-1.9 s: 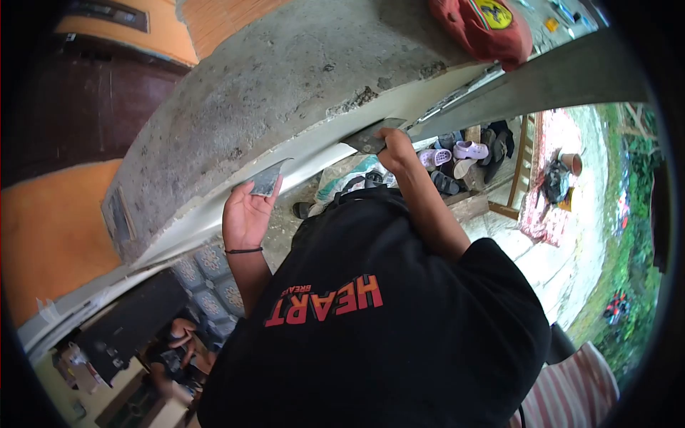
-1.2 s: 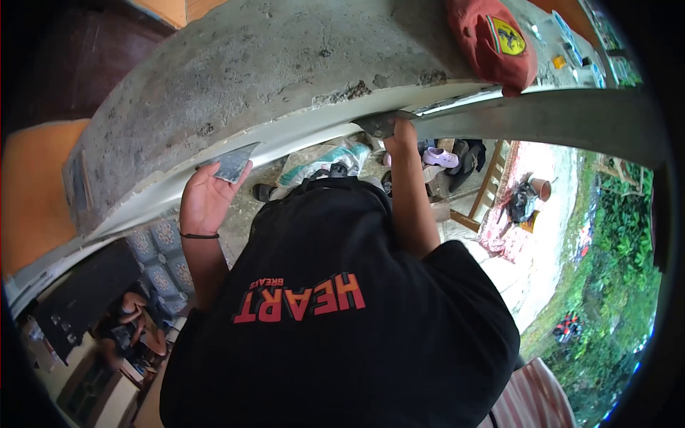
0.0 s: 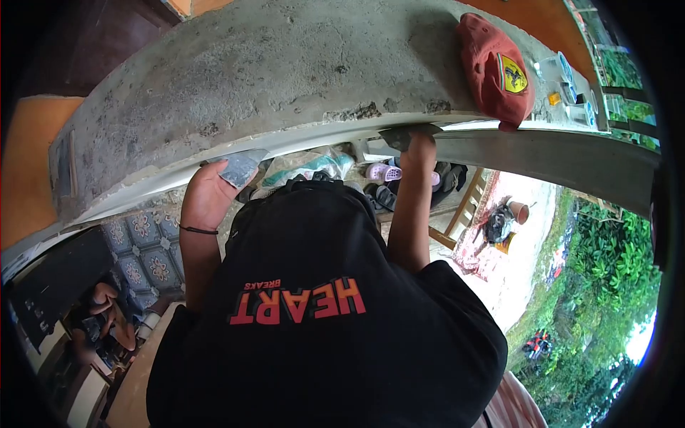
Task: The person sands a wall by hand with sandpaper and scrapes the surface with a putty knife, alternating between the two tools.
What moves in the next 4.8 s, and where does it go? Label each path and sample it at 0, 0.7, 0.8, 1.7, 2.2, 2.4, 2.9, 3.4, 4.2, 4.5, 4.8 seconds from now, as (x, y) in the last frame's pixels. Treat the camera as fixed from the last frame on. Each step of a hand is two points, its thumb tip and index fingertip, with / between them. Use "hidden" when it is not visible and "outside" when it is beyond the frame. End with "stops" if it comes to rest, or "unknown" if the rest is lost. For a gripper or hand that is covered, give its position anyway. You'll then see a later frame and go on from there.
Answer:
folded grey sandpaper with tan backing: (240, 167) (240, 167) (241, 165) (241, 166) (241, 165) (241, 167) (192, 183) (178, 186) stops
worn grey sandpaper piece: (406, 136) (411, 134) (411, 135) (378, 137) (360, 136) (350, 139) (334, 142) (316, 145) (290, 150) (286, 151) (281, 152)
left hand: (225, 161)/(239, 152) (227, 162)/(240, 153) (227, 161)/(240, 153) (227, 161)/(238, 152) (229, 160)/(239, 154) (228, 161)/(237, 153) (179, 181)/(189, 169) (160, 184)/(168, 171) stops
right hand: (416, 125)/(418, 114) (417, 127)/(421, 117) (418, 126)/(424, 115) (380, 133)/(384, 116) (361, 134)/(363, 116) (350, 137)/(354, 118) (333, 139)/(336, 125) (314, 141)/(316, 126) (285, 150)/(283, 134) (283, 148)/(279, 135) (279, 158)/(274, 142)

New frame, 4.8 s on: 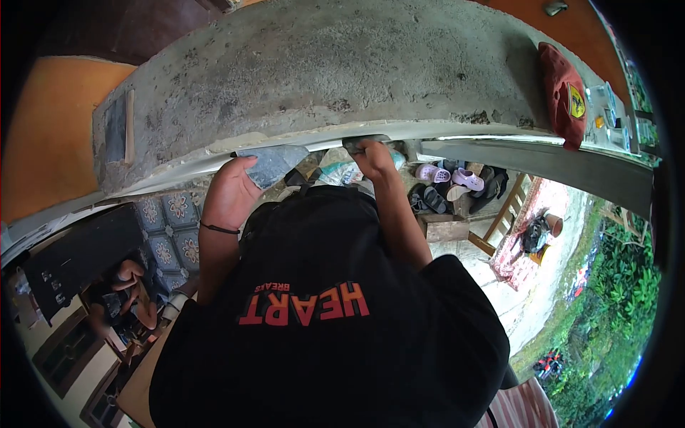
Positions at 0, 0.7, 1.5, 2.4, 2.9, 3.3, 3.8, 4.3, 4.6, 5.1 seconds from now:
folded grey sandpaper with tan backing: (273, 164) (273, 162) (273, 164) (270, 165) (283, 168) (318, 189) (303, 178) (385, 119) (297, 82) (258, 113)
worn grey sandpaper piece: (363, 142) (374, 146) (343, 147) (338, 148) (345, 163) (329, 159) (301, 152) (270, 178) (262, 195) (315, 156)
left hand: (252, 156)/(266, 145) (253, 154)/(268, 144) (252, 156)/(266, 146) (253, 156)/(269, 148) (267, 166)/(279, 162) (306, 198)/(308, 175) (297, 189)/(287, 186) (263, 191)/(268, 181) (248, 193)/(243, 184) (305, 153)/(307, 151)
right hand: (361, 147)/(355, 131) (367, 148)/(360, 135) (343, 144)/(337, 131) (337, 149)/(330, 140) (349, 173)/(347, 167) (322, 189)/(320, 174) (329, 174)/(319, 168) (393, 143)/(413, 111) (300, 119)/(310, 115) (279, 144)/(288, 134)

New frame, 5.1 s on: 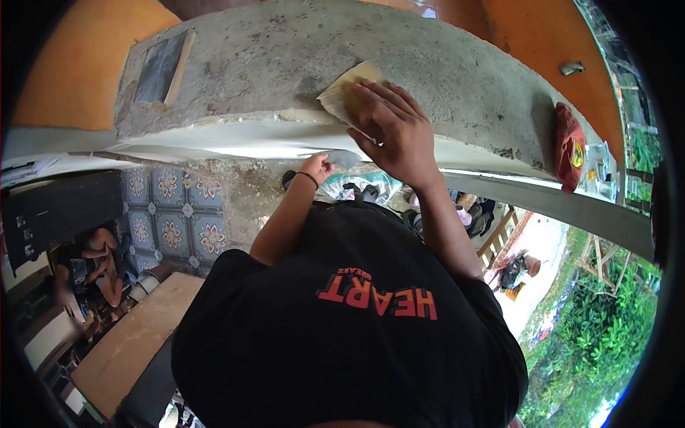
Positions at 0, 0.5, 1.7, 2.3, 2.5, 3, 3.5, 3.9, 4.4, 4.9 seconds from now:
folded grey sandpaper with tan backing: (353, 94) (363, 94) (353, 95) (351, 92) (351, 92) (351, 93) (348, 91) (344, 89) (353, 75) (357, 77)
worn grey sandpaper piece: (337, 159) hidden (324, 149) (315, 148) (311, 146) (271, 147) (257, 146) (249, 147) (230, 147) (220, 148)
right hand: (362, 129)/(378, 122) (372, 133)/(380, 115) (363, 125)/(374, 116) (361, 122)/(370, 113) (363, 123)/(370, 114) (359, 126)/(351, 95) (356, 125)/(345, 91) (350, 120)/(342, 86) (351, 100)/(350, 75) (350, 88)/(356, 70)

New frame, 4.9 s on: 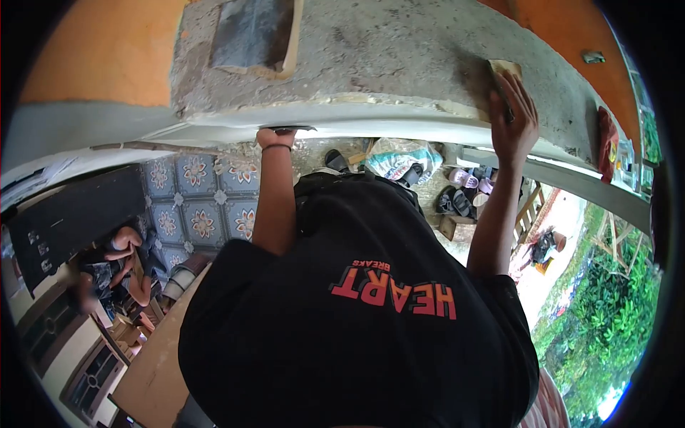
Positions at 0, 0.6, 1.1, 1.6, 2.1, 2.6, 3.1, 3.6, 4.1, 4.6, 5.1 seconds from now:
worn grey sandpaper piece: (289, 128) (267, 132) (257, 131) (232, 130) (235, 134) (203, 134) (205, 136) (193, 135) (185, 128) (184, 120) (221, 139)
left hand: (264, 116)/(274, 104) (244, 120)/(254, 109) (230, 125)/(242, 110) (205, 130)/(216, 112) (240, 129)/(221, 121) (209, 127)/(219, 116) (205, 126)/(214, 119) (199, 131)/(211, 121) (203, 122)/(183, 111) (200, 121)/(174, 123) (215, 134)/(237, 134)

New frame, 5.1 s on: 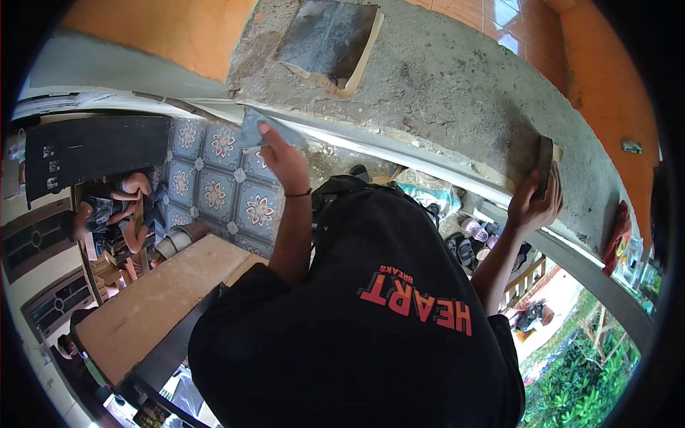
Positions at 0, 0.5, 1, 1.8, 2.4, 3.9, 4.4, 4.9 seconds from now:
folded grey sandpaper with tan backing: (547, 164) (547, 163) (547, 164) (546, 165) (546, 165) (546, 167) (547, 170) (478, 171)
worn grey sandpaper piece: (265, 129) (248, 119) (242, 118) (247, 119) (270, 126) (348, 148) (370, 149) (399, 178)
left hand: (262, 124)/(282, 129) (256, 119)/(270, 114) (239, 118)/(257, 107) (251, 116)/(255, 106) (269, 122)/(277, 111) (338, 134)/(353, 130) (352, 136)/(369, 134) (385, 159)/(406, 164)
right hand: (541, 171)/(553, 160) (540, 172)/(552, 162) (541, 172)/(553, 162) (540, 174)/(553, 165) (541, 173)/(552, 164) (542, 180)/(547, 171) (539, 181)/(548, 174) (475, 199)/(476, 180)

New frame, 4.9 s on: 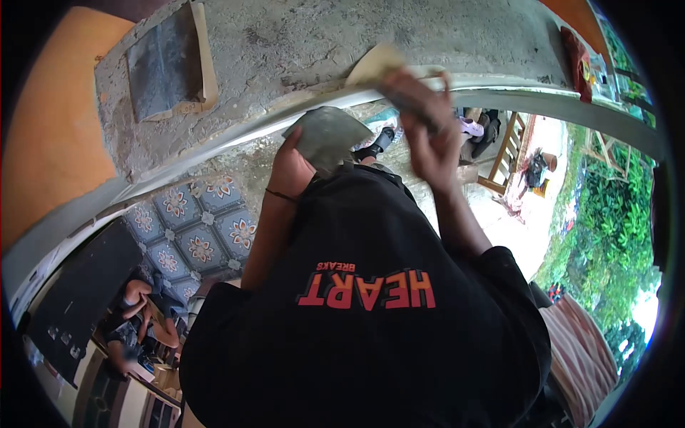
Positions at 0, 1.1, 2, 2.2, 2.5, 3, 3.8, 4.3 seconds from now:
folded grey sandpaper with tan backing: (392, 80) (378, 22) (413, 29) (413, 31) (413, 29) (416, 31) (494, 32) (490, 29)
worn grey sandpaper piece: (326, 135) (366, 124) (376, 102) (369, 100) (385, 99) (381, 103) (443, 92) (439, 89)
left hand: (301, 127)/(324, 118) (381, 58)/(371, 29) (418, 54)/(413, 39) (418, 55)/(414, 40) (417, 55)/(414, 41) (419, 56)/(416, 41) (496, 55)/(492, 42) (494, 48)/(484, 34)
right hand: (408, 110)/(396, 91) (370, 130)/(369, 126) (378, 104)/(377, 98) (365, 103)/(364, 97) (382, 97)/(381, 90) (384, 104)/(379, 98) (448, 90)/(440, 83) (440, 91)/(434, 84)

